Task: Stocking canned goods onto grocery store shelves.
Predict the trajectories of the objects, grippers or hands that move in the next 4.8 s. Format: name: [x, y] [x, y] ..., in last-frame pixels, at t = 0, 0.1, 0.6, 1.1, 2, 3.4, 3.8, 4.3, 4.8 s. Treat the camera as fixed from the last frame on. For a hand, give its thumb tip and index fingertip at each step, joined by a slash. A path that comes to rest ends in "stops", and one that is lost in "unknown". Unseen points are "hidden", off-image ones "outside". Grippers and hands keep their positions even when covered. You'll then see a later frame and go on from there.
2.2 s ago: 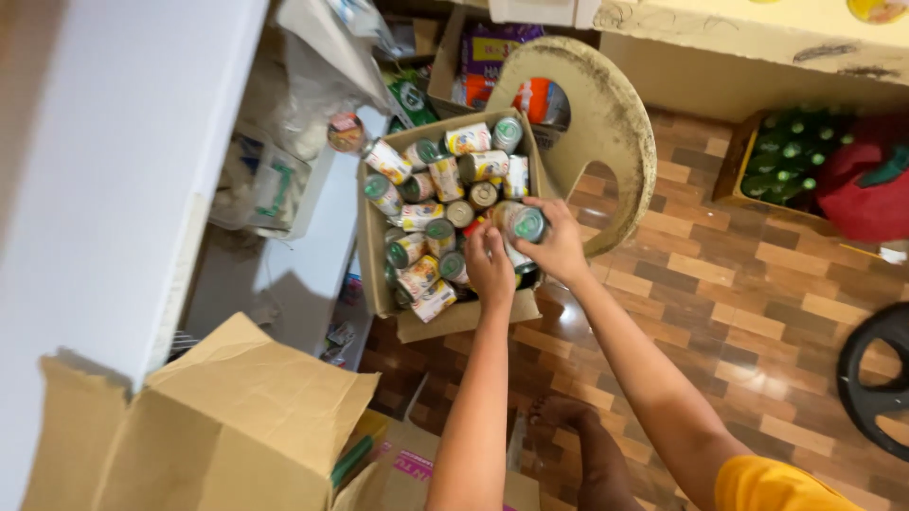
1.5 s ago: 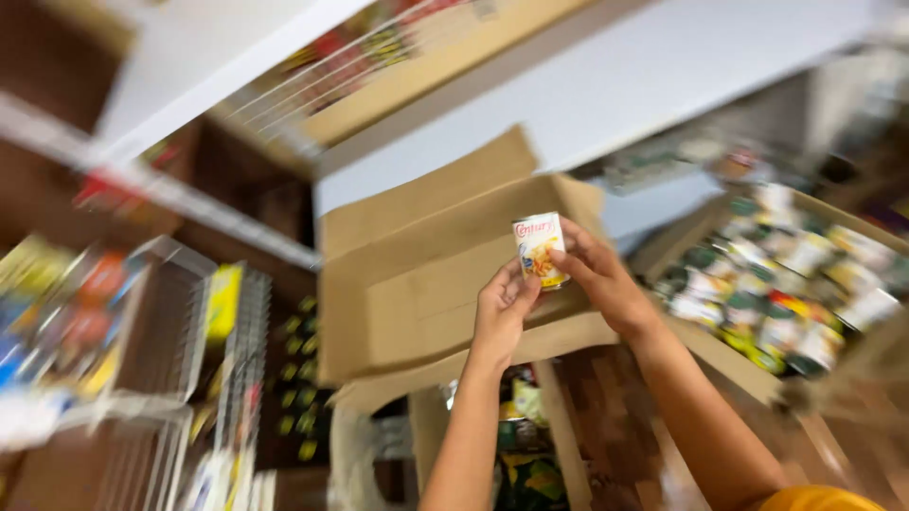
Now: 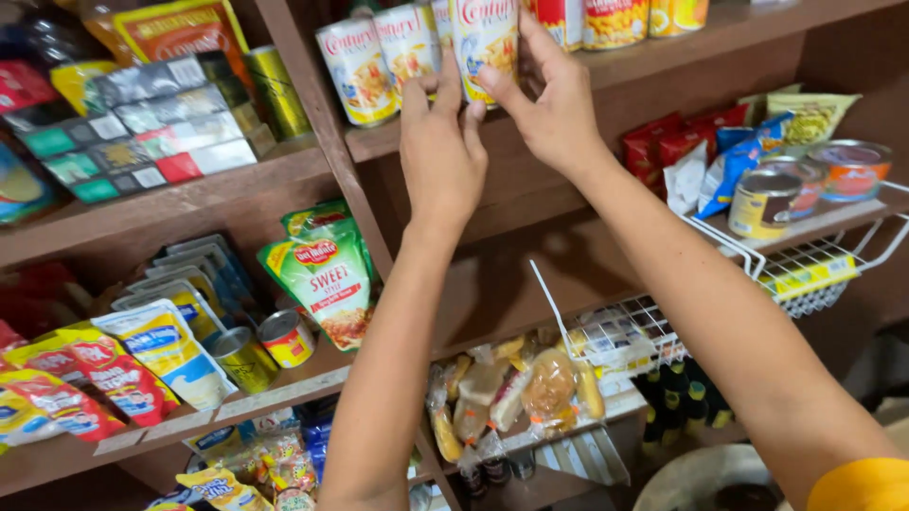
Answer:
white Century Tuna can: [486, 50] [468, 41] outside [512, 16] [505, 11] [441, 26] [433, 36] [445, 55] [445, 55]
white Century Tuna can: [408, 51] [408, 51] [408, 51] [408, 51] [408, 51] [373, 47] [375, 56] [389, 68] [389, 68]
left hand: [474, 112]/[448, 54] [464, 109]/[437, 51] [451, 93]/[424, 42] [445, 96]/[445, 72] [443, 94]/[439, 73] [394, 75]/[375, 57] [404, 95]/[365, 75] [400, 114]/[346, 80] [565, 255]/[538, 235]
right hand: [479, 72]/outside [467, 82]/[498, 0] [447, 68]/[472, 33] [457, 79]/[472, 20] [453, 72]/[468, 22] [429, 77]/[458, 28] [435, 83]/[454, 24] [431, 95]/[467, 5] [598, 192]/[612, 170]

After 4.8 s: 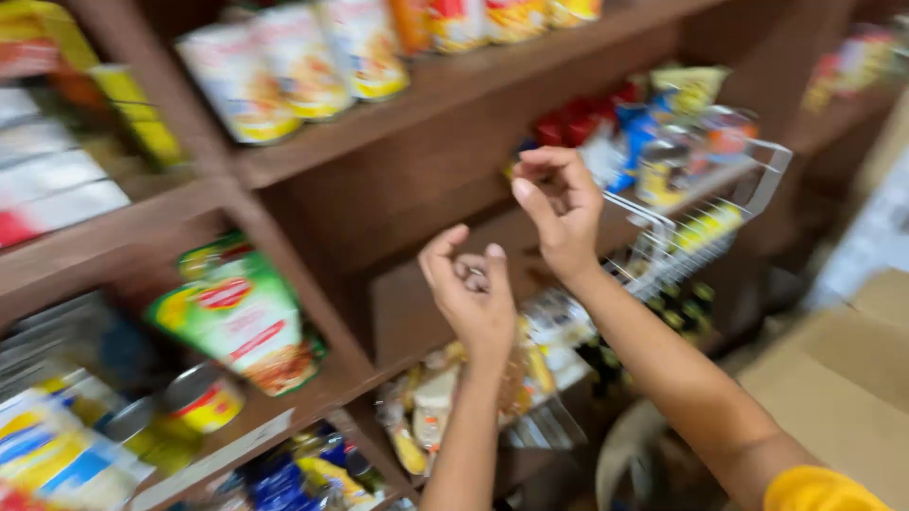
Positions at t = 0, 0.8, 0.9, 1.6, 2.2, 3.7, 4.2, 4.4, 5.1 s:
white Century Tuna can: hidden hidden hidden hidden outside outside outside [856, 407] [461, 294]
left hand: [498, 250]/[468, 234] outside outside outside outside outside outside [821, 419]/[822, 390] [478, 331]/[445, 282]
right hand: [520, 185]/[530, 161] outside outside outside outside outside outside [870, 430]/[890, 382] [484, 310]/[485, 255]

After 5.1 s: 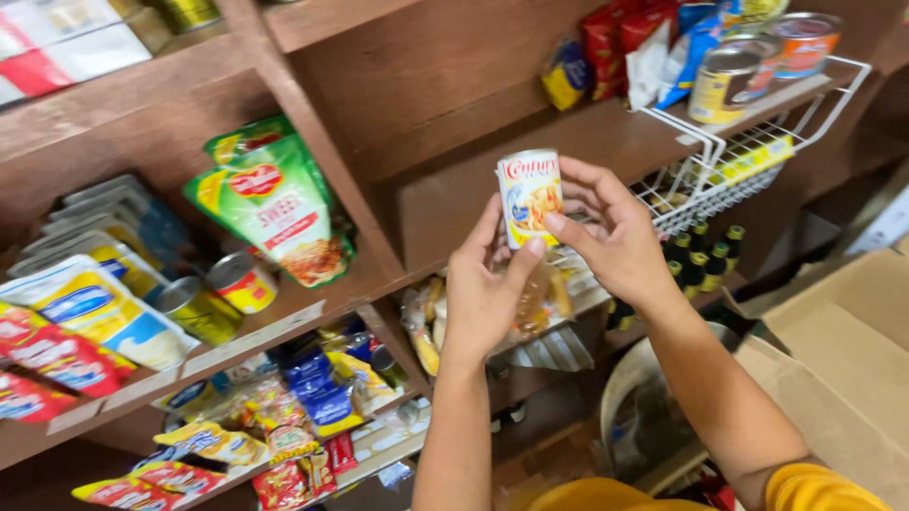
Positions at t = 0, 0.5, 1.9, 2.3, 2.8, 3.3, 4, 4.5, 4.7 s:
white Century Tuna can: [531, 200] [383, 96] outside outside outside outside stops
left hand: [540, 243]/[505, 190] [408, 147]/[353, 91] [338, 35]/[313, 10] [335, 29]/[317, 6] [338, 23]/[316, 14] [340, 29]/[319, 16] [338, 25]/[314, 10] [338, 26]/[309, 6] [334, 25]/[309, 1]
right hand: [547, 223]/[553, 163] [413, 133]/[416, 43] [338, 5]/outside [341, 3]/outside outside outside outside outside outside

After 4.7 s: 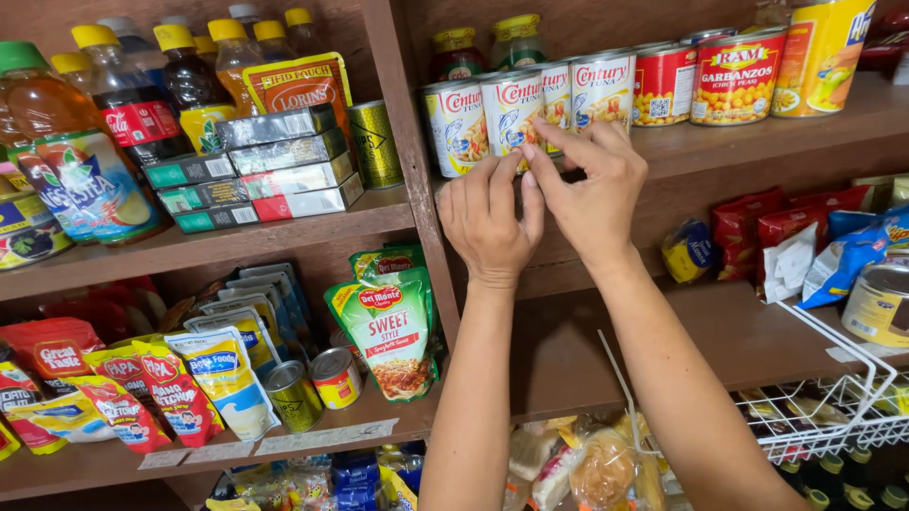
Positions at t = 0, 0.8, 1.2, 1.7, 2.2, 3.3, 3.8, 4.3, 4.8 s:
white Century Tuna can: [602, 94] [596, 108] [570, 113] [570, 114] [601, 115] stops
white Century Tuna can: [514, 118] [513, 119] [509, 117] [511, 121] [539, 123] stops
left hand: [526, 170]/[512, 151] [528, 174]/[523, 145] [527, 172]/[521, 143] [531, 177]/[526, 147] [578, 244]/[564, 222] unknown
right hand: [530, 151]/[538, 121] [586, 102]/[660, 35] [568, 135]/[594, 66] [559, 146]/[601, 80] [715, 191]/[798, 154] unknown

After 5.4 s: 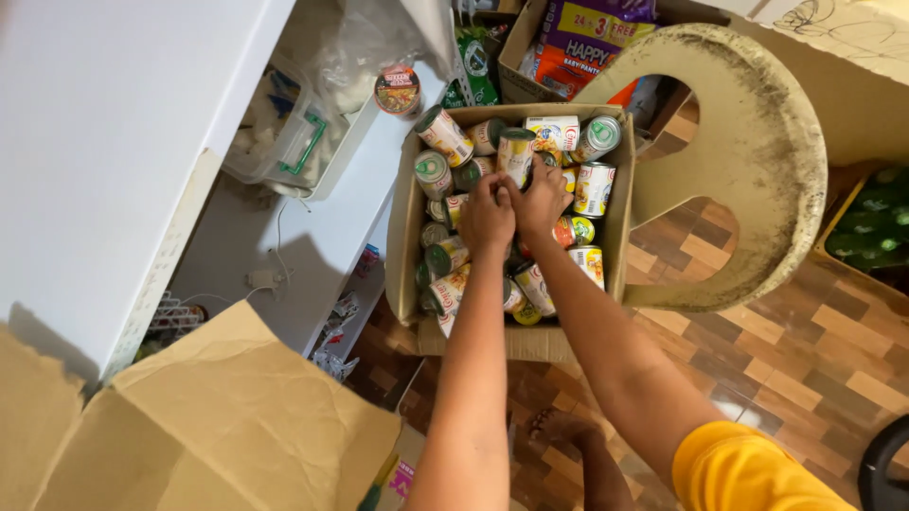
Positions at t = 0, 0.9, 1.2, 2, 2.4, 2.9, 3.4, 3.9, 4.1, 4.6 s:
white Century Tuna can: [516, 156] outside outside hidden hidden hidden hidden hidden hidden hidden
left hand: [499, 189]/[494, 180] outside/[327, 488] outside unknown
right hand: [505, 178]/[536, 155] [381, 491]/[347, 434] outside unknown

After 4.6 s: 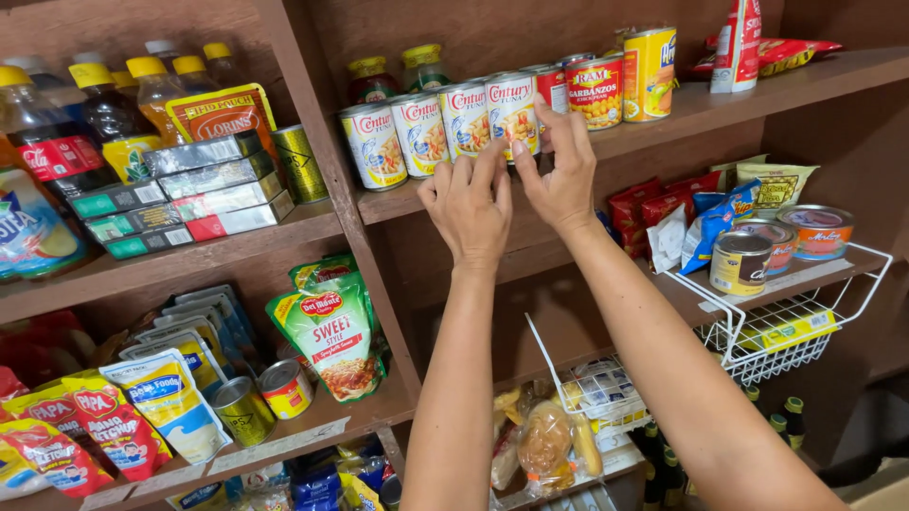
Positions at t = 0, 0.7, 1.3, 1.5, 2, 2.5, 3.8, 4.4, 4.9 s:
red RAM garbanzos can: [595, 92] [595, 92] [595, 92] [595, 92] [595, 92] [595, 92] [595, 96] [568, 107] [567, 109]
left hand: [503, 161]/[500, 142] [502, 162]/[489, 145] [507, 161]/[503, 142] [506, 163]/[500, 148] [504, 179]/[498, 152] [428, 178]/[416, 136] [519, 167]/[523, 128] [520, 171]/[528, 135] [528, 172]/[534, 138]
right hand: [518, 141]/[538, 100] [503, 145]/[547, 103] [513, 143]/[529, 105] [516, 145]/[525, 105] [508, 134]/[534, 86] [457, 155]/[454, 82] [592, 71]/[594, 42] [562, 83]/[579, 69] [604, 125]/[610, 115]

